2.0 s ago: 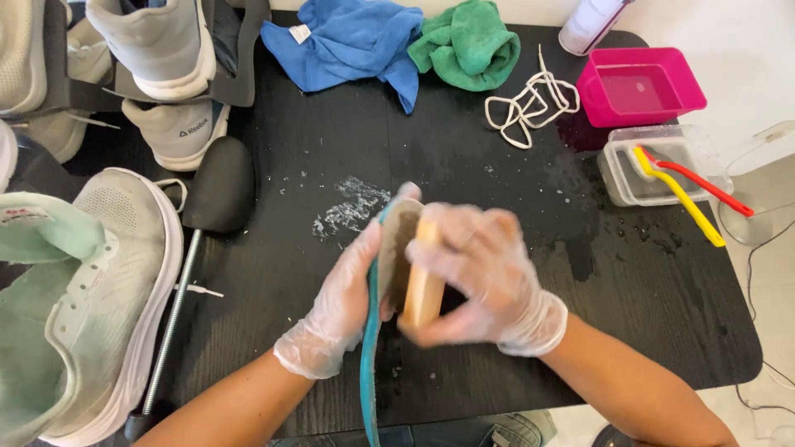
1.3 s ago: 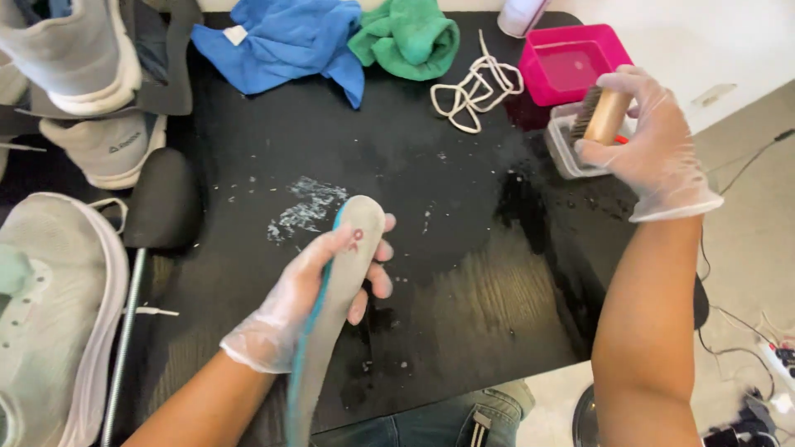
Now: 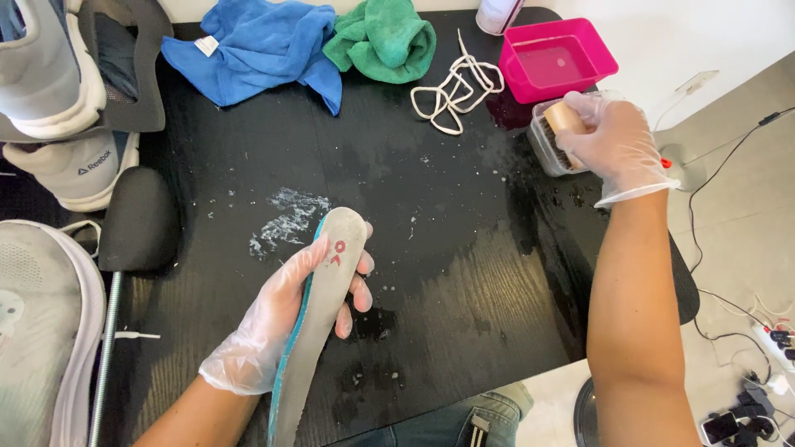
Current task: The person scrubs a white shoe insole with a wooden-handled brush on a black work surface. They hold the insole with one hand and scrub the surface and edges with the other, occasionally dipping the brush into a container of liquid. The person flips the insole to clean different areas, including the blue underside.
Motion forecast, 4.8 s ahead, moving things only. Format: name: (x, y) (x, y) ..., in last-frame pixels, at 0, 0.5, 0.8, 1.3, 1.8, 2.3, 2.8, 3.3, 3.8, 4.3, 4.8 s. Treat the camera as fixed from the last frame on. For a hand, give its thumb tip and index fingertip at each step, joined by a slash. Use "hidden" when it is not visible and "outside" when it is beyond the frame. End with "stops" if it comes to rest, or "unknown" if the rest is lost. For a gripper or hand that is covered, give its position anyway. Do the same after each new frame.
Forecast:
gray-white insole with blue underside: (313, 327) (313, 324) (311, 323) (310, 322) (310, 316) (319, 327) (317, 327) (323, 303) (292, 283) (290, 278) (294, 276)
wooden scrub brush: (565, 129) (605, 102) (601, 102) (602, 102) (585, 96) (346, 223) (337, 292) (337, 242) (280, 193) (280, 207) (299, 267)
left hand: (322, 239)/(372, 241) (317, 235)/(367, 231) (314, 233)/(364, 229) (292, 221)/(359, 251) (286, 219)/(360, 244) (299, 221)/(374, 261) (314, 229)/(361, 245) (294, 216)/(322, 190) (249, 186)/(271, 171) (243, 185)/(275, 164) (253, 188)/(281, 156)
right hand: (570, 139)/(571, 96) (599, 107)/(606, 76) (596, 108)/(623, 74) (593, 109)/(625, 74) (587, 84)/(602, 58) (373, 238)/(357, 196) (345, 295)/(322, 253) (343, 261)/(345, 188) (271, 205)/(298, 146) (264, 214)/(290, 176) (293, 279)/(309, 241)

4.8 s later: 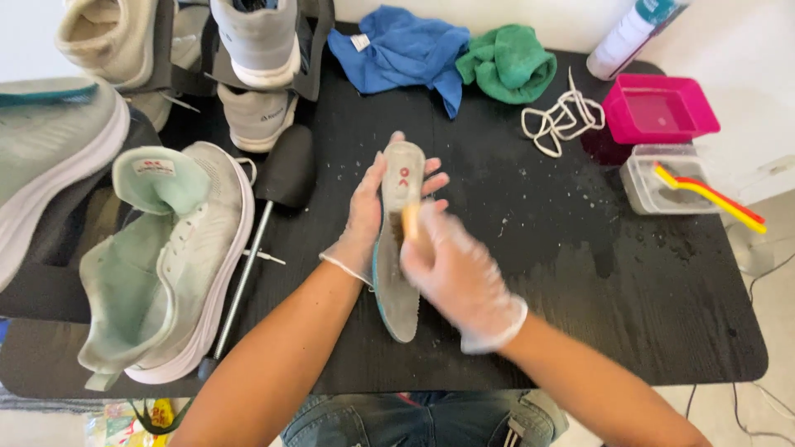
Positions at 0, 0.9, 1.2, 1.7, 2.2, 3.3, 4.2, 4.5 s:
gray-white insole with blue underside: (396, 243) (396, 237) (407, 243) (410, 238) (416, 240) (417, 236) (411, 249) (416, 249)
wooden scrub brush: (411, 233) (399, 233) (415, 181) (415, 181) (432, 159) (426, 159) (428, 170) (441, 208)
left hand: (387, 159)/(410, 139) (387, 156)/(420, 144) (400, 157)/(423, 149) (400, 171)/(414, 160) (406, 181)/(416, 164) (395, 166)/(404, 139) (405, 172)/(413, 157) (411, 170)/(420, 149)
right hand: (408, 241)/(421, 214) (397, 248)/(407, 206) (407, 204)/(422, 168) (409, 207)/(426, 164) (432, 166)/(448, 140) (424, 161)/(444, 139) (429, 188)/(439, 157) (428, 212)/(440, 187)

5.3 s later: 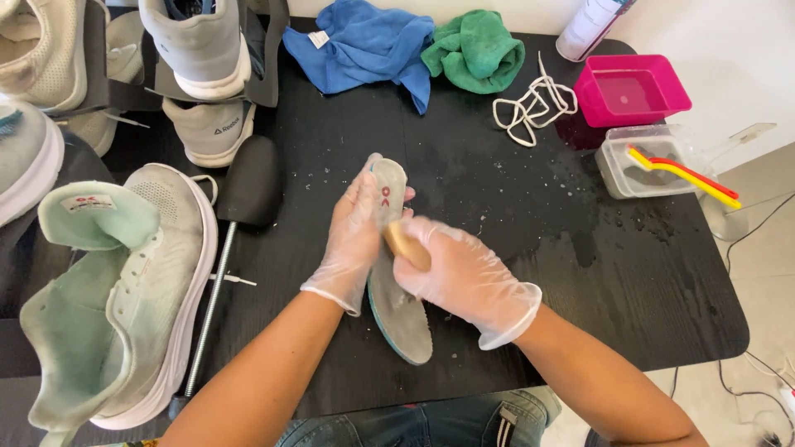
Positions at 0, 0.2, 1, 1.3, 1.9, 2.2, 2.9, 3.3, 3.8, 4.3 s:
gray-white insole with blue underside: (390, 262) (393, 263) (376, 285) (410, 246) (405, 195) (381, 187) (385, 165) (389, 215) (418, 259) (419, 254)
wooden scrub brush: (406, 246) (413, 179) (441, 225) (478, 183) (425, 176) (392, 196) (416, 286) (446, 355) (463, 378) (446, 376)
left hand: (367, 176)/(375, 157) (391, 177)/(395, 164) (406, 190)/(434, 216) (412, 200)/(446, 243) (381, 171)/(411, 164) (347, 169)/(376, 161) (330, 170)/(405, 131) (329, 223)/(406, 170) (360, 270)/(440, 220) (344, 272)/(445, 205)
right hand: (386, 263)/(398, 229) (411, 199)/(423, 160) (431, 221)/(426, 216) (470, 179)/(459, 169) (420, 179)/(451, 123) (395, 219)/(413, 161) (421, 311)/(436, 248) (447, 368)/(457, 316) (470, 402)/(475, 352) (459, 393)/(472, 339)

